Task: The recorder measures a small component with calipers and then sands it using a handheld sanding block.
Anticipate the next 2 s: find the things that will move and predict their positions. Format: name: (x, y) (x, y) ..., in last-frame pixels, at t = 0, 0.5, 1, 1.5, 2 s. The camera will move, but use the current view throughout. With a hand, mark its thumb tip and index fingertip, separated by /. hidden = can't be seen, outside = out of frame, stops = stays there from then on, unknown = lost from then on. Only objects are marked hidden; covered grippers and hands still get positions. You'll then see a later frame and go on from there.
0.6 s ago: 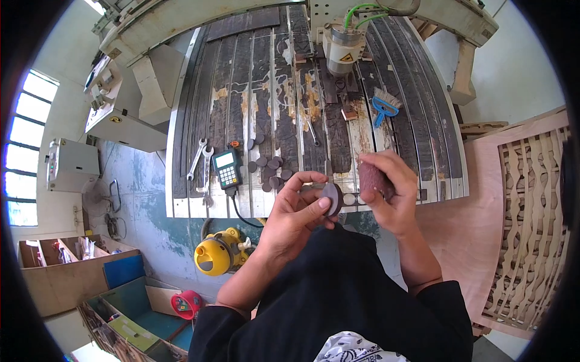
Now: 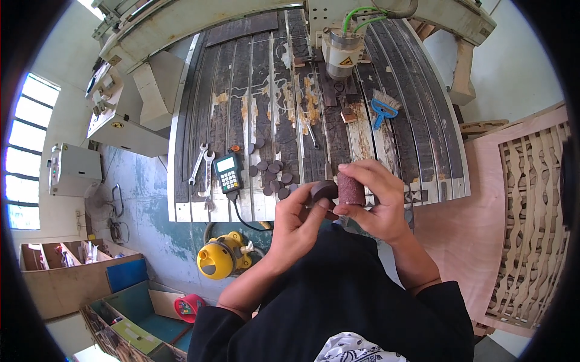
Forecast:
dark brown round disc: (324, 191) (320, 201) (325, 206) stops
reddish sandpaper sanding block: (351, 189) (343, 210) (351, 198) (342, 222) hidden
left hand: (326, 198)/(331, 189) (314, 185)/(325, 201) (318, 191)/(328, 204) (320, 190)/(331, 205) (320, 190)/(327, 207)
right hand: (333, 212)/(346, 164) (330, 222)/(337, 174) (327, 218)/(333, 180) (324, 219)/(332, 185) (462, 334)/(466, 323)

